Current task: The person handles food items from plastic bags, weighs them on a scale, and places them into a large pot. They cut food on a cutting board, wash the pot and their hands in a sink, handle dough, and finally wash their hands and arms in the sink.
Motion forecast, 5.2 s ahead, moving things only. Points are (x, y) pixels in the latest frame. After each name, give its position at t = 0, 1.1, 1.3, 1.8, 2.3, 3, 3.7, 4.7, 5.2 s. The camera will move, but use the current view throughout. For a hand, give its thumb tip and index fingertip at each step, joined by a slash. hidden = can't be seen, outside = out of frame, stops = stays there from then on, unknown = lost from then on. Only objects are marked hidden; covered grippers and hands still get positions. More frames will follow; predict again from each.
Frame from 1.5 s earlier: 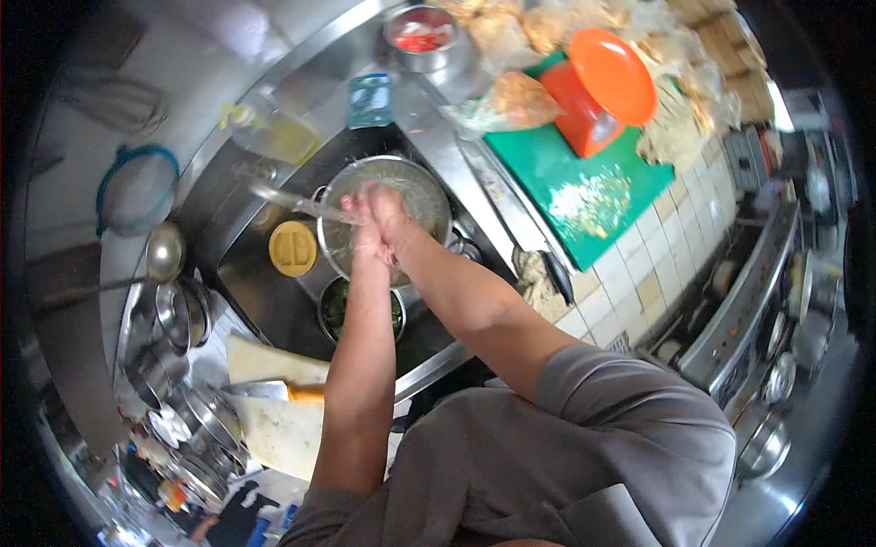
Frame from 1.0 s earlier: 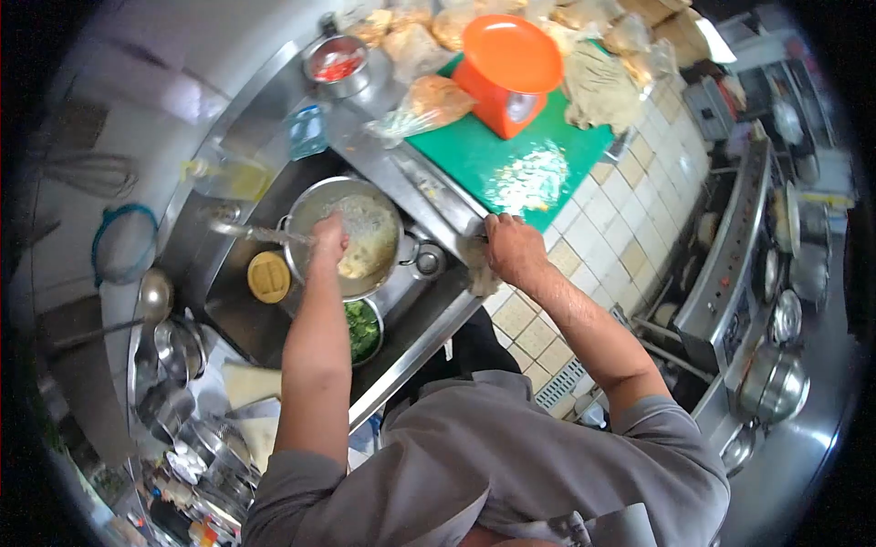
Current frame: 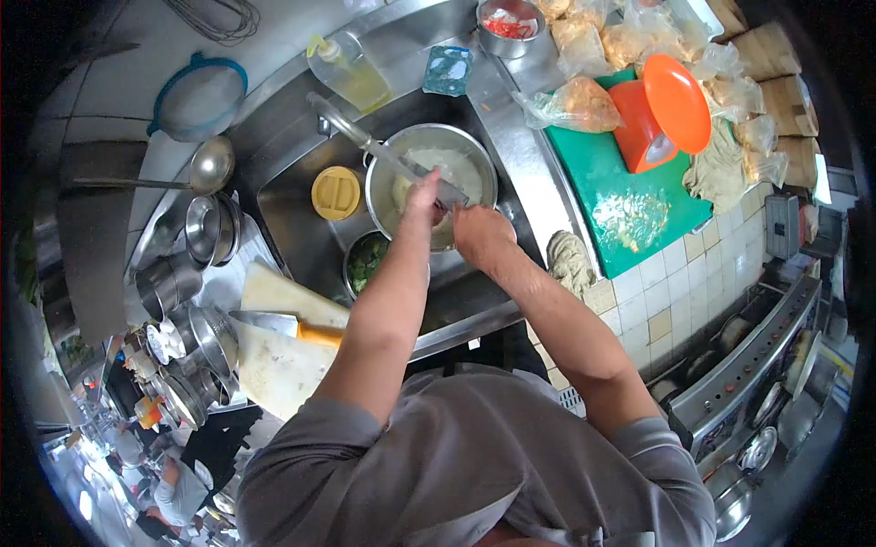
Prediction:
black-handled knife: (438, 186) (397, 179) (397, 192) (427, 193) hidden hidden hidden outside outside
left hand: (441, 165)/(452, 175) (381, 187)/(364, 176) (370, 184)/(367, 182) (372, 170)/(389, 174) (381, 145)/(408, 143) (378, 136)/(407, 128) (385, 142)/(397, 162) (387, 263)/(393, 265) (398, 254)/(405, 253)
right hand: (466, 228)/(466, 215) (372, 173)/(378, 182) (371, 173)/(377, 173) (354, 145)/(354, 153) (418, 122)/(390, 125) (390, 129)/(408, 136) (401, 188)/(401, 176) outside outside

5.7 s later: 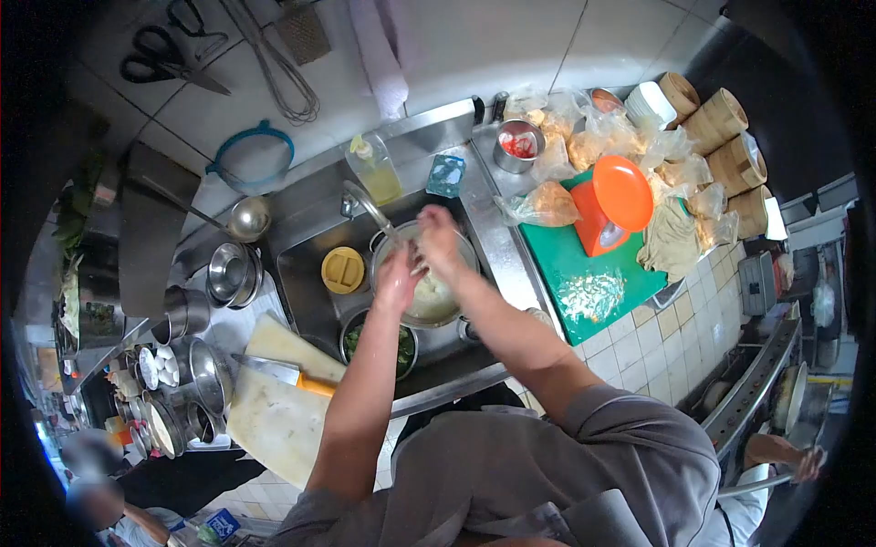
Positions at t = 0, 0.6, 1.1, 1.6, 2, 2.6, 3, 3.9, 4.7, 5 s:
large beige cloth: (669, 239) (669, 239) (669, 239) (669, 239) (669, 239) (672, 237) (665, 256) (619, 289) (571, 323) (571, 323)
orange kitchen scale: (610, 205) (610, 205) (610, 205) (610, 205) (610, 205) (610, 205) (610, 205) (610, 205) (612, 203) (627, 230)
left hand: (402, 246)/(413, 245) (417, 260)/(422, 274) (396, 282)/(397, 283) (408, 305)/(410, 309) (549, 356)/(543, 329) (540, 352)/(538, 328) (544, 351)/(541, 326) (542, 350)/(540, 327) (519, 336)/(520, 325) (603, 280)/(598, 275)
right hand: (428, 210)/(434, 200) (418, 244)/(418, 256) (488, 312)/(485, 307) (623, 422)/(627, 419) (662, 350)/(665, 342) (669, 258)/(682, 246) (652, 291)/(651, 278) (596, 300)/(597, 278) (595, 234)/(621, 205) (624, 263)/(629, 240)

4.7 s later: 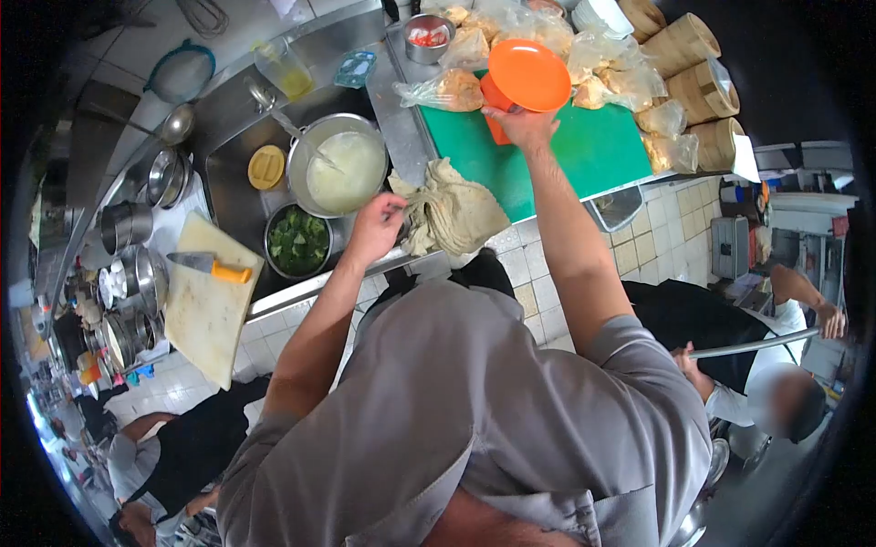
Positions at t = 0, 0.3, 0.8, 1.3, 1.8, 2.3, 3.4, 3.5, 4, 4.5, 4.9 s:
large beige cloth: (456, 211) (456, 211) (456, 211) (456, 211) (456, 211) (459, 208) (406, 137) stops
orange kitchen scale: (524, 89) (545, 119) (716, 106) hidden hidden hidden hidden hidden hidden hidden hidden
clear plastic bag of orange food: (446, 92) (446, 92) (446, 92) (446, 92) (446, 92) (446, 92) (489, 77) (529, 96) (599, 161) (550, 151) (516, 165)
left hand: (398, 213)/(401, 203) (498, 160)/(499, 158) (690, 106)/(693, 102) (588, 150)/(574, 125) (435, 288)/(420, 276) (446, 232)/(429, 213) (407, 145)/(407, 122) (391, 140)/(390, 119) (307, 129)/(310, 131) (329, 179)/(332, 176) (422, 203)/(401, 188)
right hand: (492, 112)/(526, 85) (530, 147)/(539, 125) (707, 137)/(721, 111) unknown

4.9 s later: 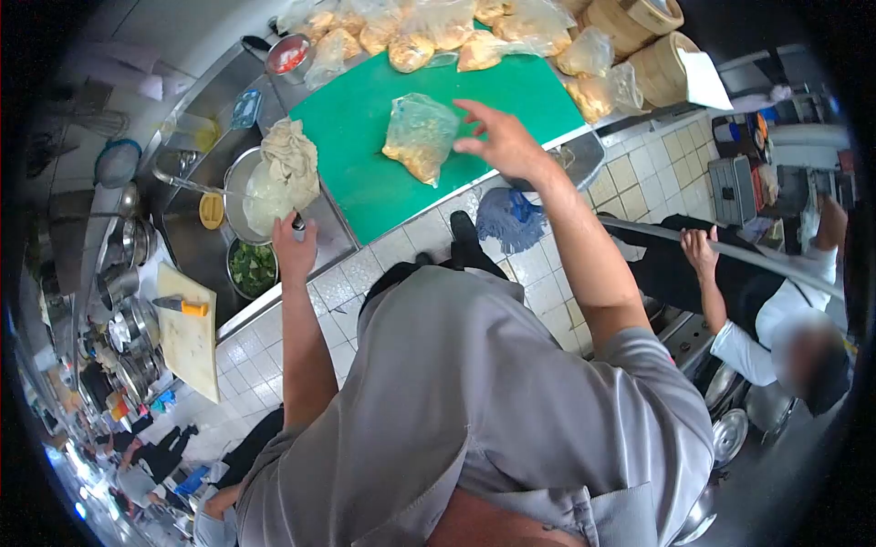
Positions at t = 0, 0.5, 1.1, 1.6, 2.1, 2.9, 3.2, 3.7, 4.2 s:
left hand: (308, 224)/(289, 214) (291, 280)/(275, 275) (342, 365)/(334, 368) (487, 386)/(475, 382) (524, 408)/(523, 406) (593, 395)/(590, 394) (588, 385)/(585, 385) (587, 410)/(582, 408) (566, 436)/(565, 432)
right hand: (468, 137)/(470, 112) (597, 307)/(604, 316) (627, 286)/(631, 287) (633, 304)/(632, 297) (652, 292)/(650, 285) (622, 261)/(616, 252) (631, 269)/(625, 260) (556, 334)/(541, 371) (491, 401)/(491, 396)

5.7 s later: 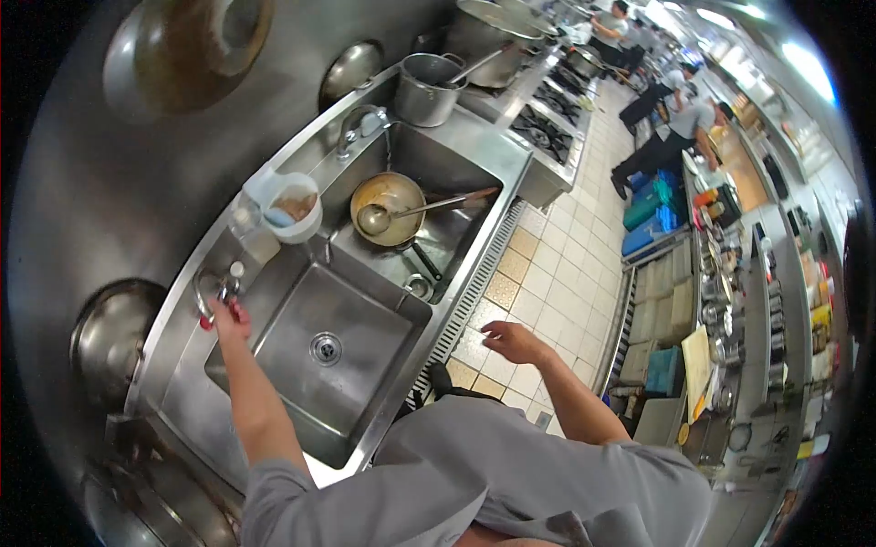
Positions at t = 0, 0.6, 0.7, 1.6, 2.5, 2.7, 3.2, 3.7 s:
left hand: (216, 292)/(228, 298) (237, 313)/(248, 304) (265, 314)/(274, 310) (259, 301)/(260, 308) (259, 330)/(272, 311) (264, 330)/(283, 307) (280, 296)/(287, 296) (281, 312)/(280, 310)
right hand: (483, 343)/(481, 332) (297, 340)/(299, 345) (273, 348)/(274, 350) (260, 328)/(264, 336) (262, 332)/(264, 331) (262, 330)/(264, 329) (277, 313)/(282, 309) (262, 341)/(256, 342)

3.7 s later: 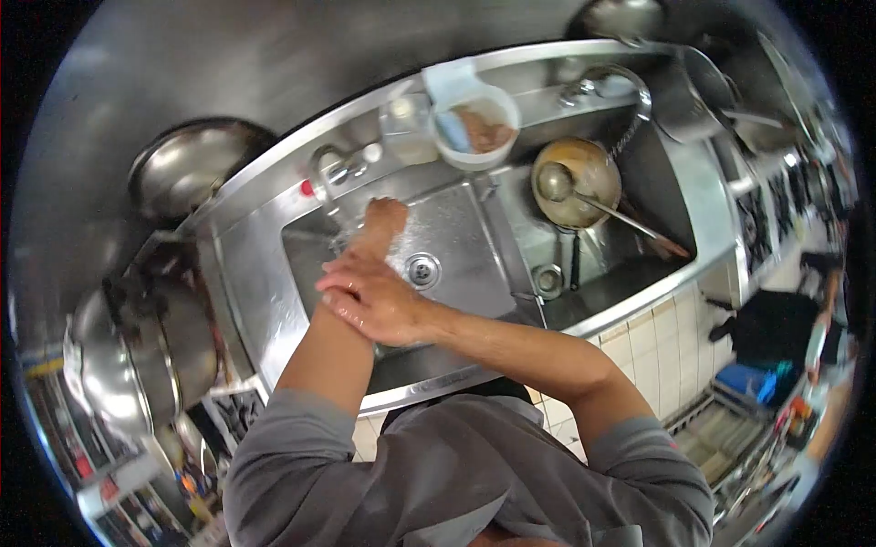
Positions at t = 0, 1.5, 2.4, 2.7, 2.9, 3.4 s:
left hand: (396, 222)/(397, 218) (424, 202)/(416, 202) (343, 259)/(331, 245) (373, 449)/(371, 445) (446, 502)/(449, 501) (527, 524)/(530, 520)
right hand: (335, 291)/(330, 278) (498, 266)/(497, 268) (431, 318)/(427, 304) (379, 313)/(379, 306) (378, 301)/(374, 287) (366, 526)/(364, 522)

